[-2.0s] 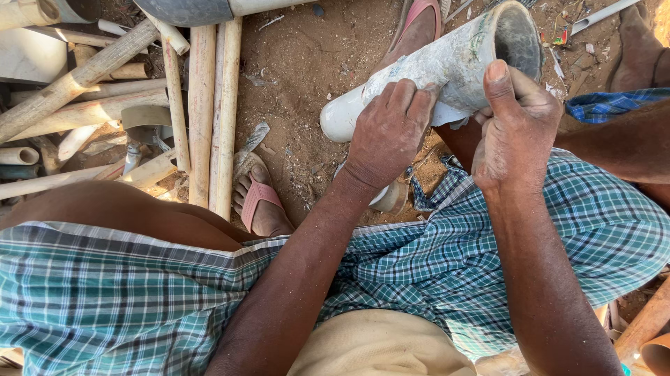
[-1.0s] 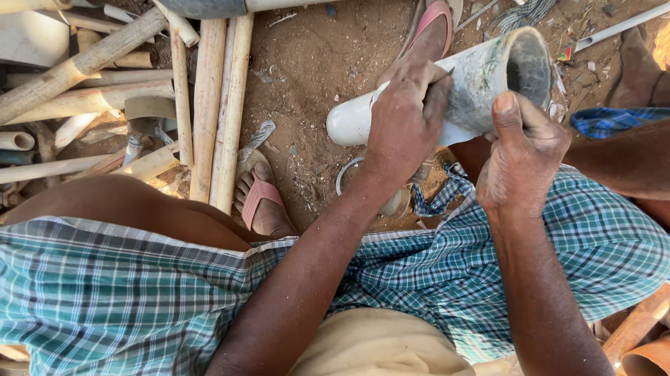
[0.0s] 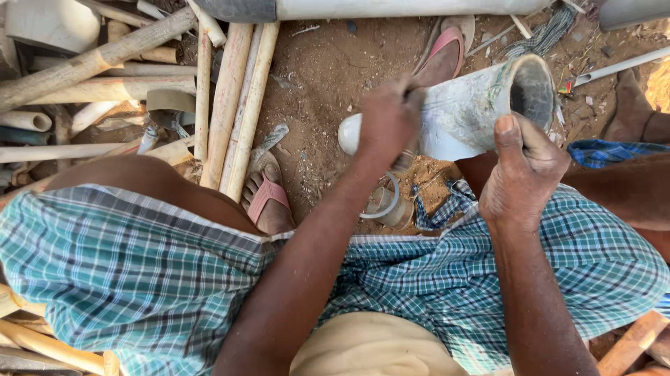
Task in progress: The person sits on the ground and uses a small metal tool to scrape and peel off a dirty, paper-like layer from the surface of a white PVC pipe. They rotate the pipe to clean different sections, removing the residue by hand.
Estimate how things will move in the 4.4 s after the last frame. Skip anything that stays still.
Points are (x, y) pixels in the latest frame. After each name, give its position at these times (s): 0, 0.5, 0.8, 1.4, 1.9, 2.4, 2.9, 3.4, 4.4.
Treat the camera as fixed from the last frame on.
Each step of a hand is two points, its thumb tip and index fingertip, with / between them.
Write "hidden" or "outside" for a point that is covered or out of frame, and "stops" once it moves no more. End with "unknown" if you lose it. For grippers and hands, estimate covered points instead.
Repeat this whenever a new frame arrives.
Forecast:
white PVC pipe with dirty wrapping: (455, 110) (452, 112) (462, 105) (471, 102) (461, 117) (463, 111) (462, 103) (482, 111) (493, 116)
small metal scraping knife: (406, 146) (402, 137) (415, 149) (448, 181) (421, 172) (425, 181) (464, 194) (451, 186) (447, 181)
left hand: (419, 88)/(413, 89) (415, 88)/(411, 81) (439, 79)/(433, 80) (444, 102)/(436, 101) (423, 112)/(417, 118) (445, 115)/(435, 119) (469, 114)/(459, 115) (474, 108)/(463, 105) (491, 104)/(480, 110)
right hand: (505, 119)/(498, 118) (499, 123)/(494, 116) (498, 120)/(495, 113) (495, 117)/(489, 107) (510, 114)/(498, 116) (514, 113)/(500, 114) (502, 113)/(492, 108) (511, 117)/(501, 114) (500, 130)/(492, 124)

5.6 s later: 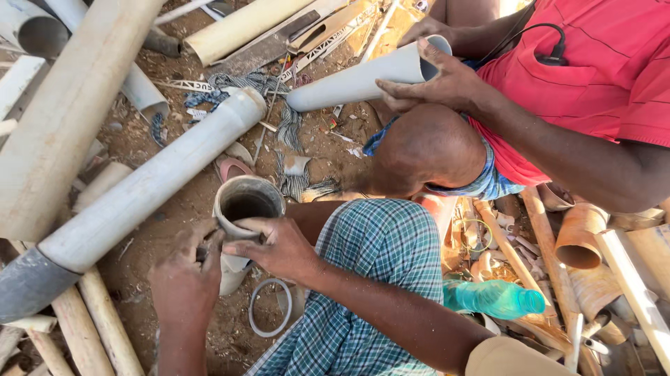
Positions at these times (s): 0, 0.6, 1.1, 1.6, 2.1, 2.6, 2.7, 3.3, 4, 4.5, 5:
white PVC pipe with dirty wrapping: (244, 219) (257, 222) (237, 238) (233, 246) (234, 234) (231, 231) (225, 234) (234, 240) (226, 254) (232, 258) (231, 270)
small metal scraping knife: (202, 251) hidden hidden hidden hidden (199, 252) (195, 254) (202, 261) (178, 244) (163, 231) (135, 229)
strip of green-printed wrapping: hidden hidden hidden hidden hidden hidden hidden hidden (203, 239) (179, 241) (180, 234)
left hand: (221, 235)/(202, 230) (218, 255)/(242, 215) (208, 263)/(219, 229) (211, 246)/(215, 223) (220, 249)/(207, 242) (208, 244)/(200, 242) (207, 243)/(198, 240) (212, 251)/(204, 247) (190, 235)/(176, 237) (179, 224)/(154, 226) (140, 229)/(137, 239)
right hand: (229, 250)/(229, 228) (243, 259)/(241, 233) (242, 262)/(237, 244) (246, 261)/(240, 244) (245, 258)/(238, 240) (248, 247)/(242, 233) (240, 252)/(235, 236) (240, 260)/(236, 241) (247, 260)/(239, 242) (267, 263)/(259, 244) (281, 277)/(267, 261)

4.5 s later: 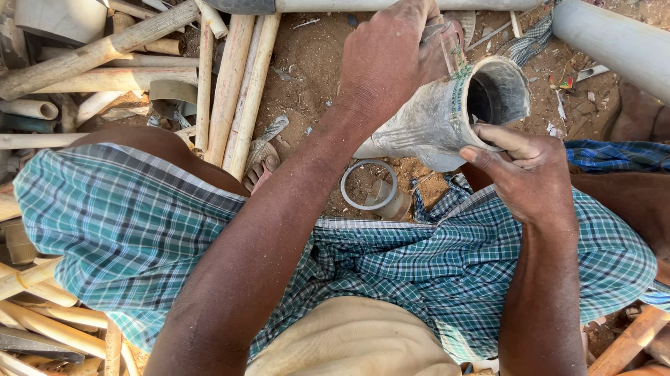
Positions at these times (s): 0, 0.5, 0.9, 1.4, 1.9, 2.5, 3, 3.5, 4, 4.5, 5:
white PVC pipe with dirty wrapping: (440, 117) (429, 127) (426, 131) (424, 135) (446, 137) (476, 142) (452, 153) (458, 161) (492, 143) (491, 138) (481, 136)
small metal scraping knife: (431, 29) (403, 1) (407, 33) (413, 73) (431, 90) hidden hidden hidden hidden hidden (425, 261)
strip of green-printed wrapping: (452, 54) (446, 47) (426, 70) hidden hidden (472, 113) (459, 68) (394, 94) (341, 115) stops
left hand: (453, 37)/(427, 15) (411, 6)/(390, 13) (457, 49)/(451, 37) (441, 90)/(432, 86) (457, 89)/(444, 85) (476, 116)/(463, 106) (450, 58)/(439, 40) (410, 41)/(404, 40) (507, 162)/(524, 119) (499, 164)/(505, 123) (466, 203)/(449, 208)
right hand: (465, 153)/(474, 130) (464, 177)/(468, 151) (467, 179)/(467, 154) (456, 194)/(488, 144) (440, 196)/(467, 164) (476, 188)/(485, 173) (474, 203)/(481, 190) (489, 212)/(499, 198) (515, 174)/(521, 161) (513, 162)/(518, 154) (532, 158)/(546, 183)

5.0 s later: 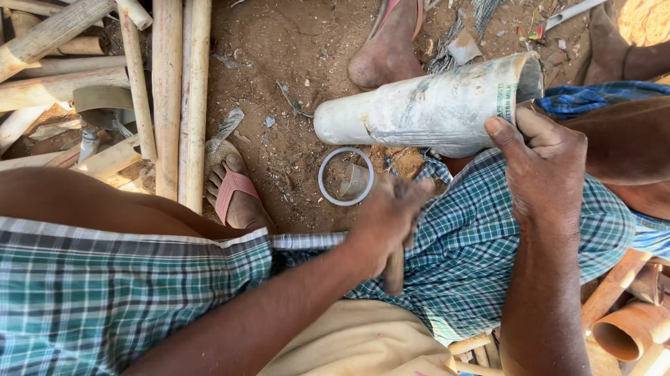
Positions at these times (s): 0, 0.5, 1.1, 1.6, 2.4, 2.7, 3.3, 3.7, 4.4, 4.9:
white PVC pipe with dirty wrapping: (434, 107) (431, 108) (427, 79) (412, 70) (399, 70) (397, 69) (397, 72) (401, 70) (396, 61) (391, 67)
small metal scraping knife: (398, 245) (372, 155) (389, 88) (340, 96) (356, 83) (341, 90) (355, 91) (380, 81) (341, 91) (375, 71)
left hand: (429, 179)/(415, 186) (392, 171)/(386, 165) (401, 86)/(387, 72) (342, 86)/(339, 88) (351, 83)/(345, 83) (349, 82)/(337, 79) (351, 98)/(345, 73) (361, 85)/(359, 89) (346, 88)/(340, 97) (363, 82)/(357, 82)
right hand: (488, 123)/(505, 147) (487, 115)/(497, 141) (484, 55)/(495, 95) (469, 23)/(483, 61) (455, 15)/(468, 60) (448, 25)/(457, 57) (439, 20)/(460, 57) (443, 16)/(460, 53) (424, 15)/(446, 56) (422, 17)/(445, 54)

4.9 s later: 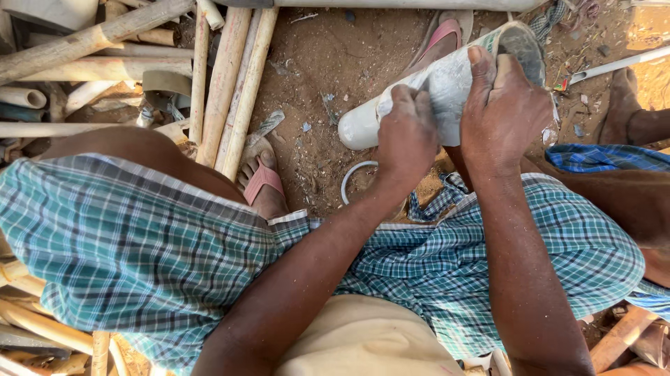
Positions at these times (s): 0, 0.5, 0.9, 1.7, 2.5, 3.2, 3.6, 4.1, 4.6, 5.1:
white PVC pipe with dirty wrapping: (442, 92) (442, 98) (447, 99) (453, 109) (449, 98) (433, 95) (437, 96) (438, 97) (435, 93) (432, 87)
small metal scraping knife: (422, 94) (399, 105) (435, 94) (391, 116) (375, 106) (371, 96) (400, 100) (407, 100) (384, 95) (391, 86)
left hand: (410, 102)/(402, 101) (421, 112)/(401, 97) (426, 104)/(418, 96) (402, 116)/(397, 99) (379, 105)/(375, 114) (369, 93)/(366, 101) (399, 96)/(391, 104) (394, 91)/(391, 101) (393, 91)/(382, 89) (405, 83)/(397, 87)
right hand: (481, 54)/(492, 90) (493, 50)/(499, 85) (492, 52)/(498, 88) (507, 64)/(509, 107) (508, 76)/(505, 109) (481, 77)/(486, 107) (498, 70)/(492, 103) (498, 69)/(488, 101) (500, 68)/(490, 100) (515, 64)/(493, 94)

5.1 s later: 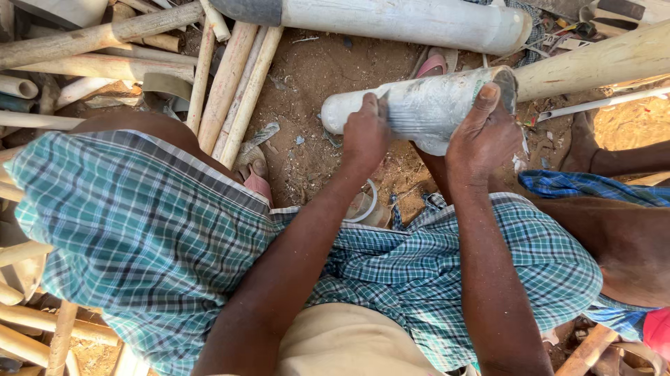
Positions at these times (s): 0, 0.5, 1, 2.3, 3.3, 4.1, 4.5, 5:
small metal scraping knife: (383, 104) (411, 105) (406, 112) (364, 114) (379, 117) (371, 111) (380, 114) (379, 117)
left hand: (396, 102)/(389, 107) (406, 103)/(399, 111) (401, 111)/(395, 115) (361, 105)/(360, 116) (375, 116)/(371, 123) (366, 111)/(366, 115) (379, 114)/(378, 120) (379, 111)/(379, 117)
right hand: (492, 91)/(473, 117) (484, 91)/(472, 114) (485, 89)/(471, 108) (478, 90)/(468, 116) (525, 57)/(493, 104) (486, 50)/(491, 66) (489, 54)/(494, 58) (481, 48)/(498, 58)

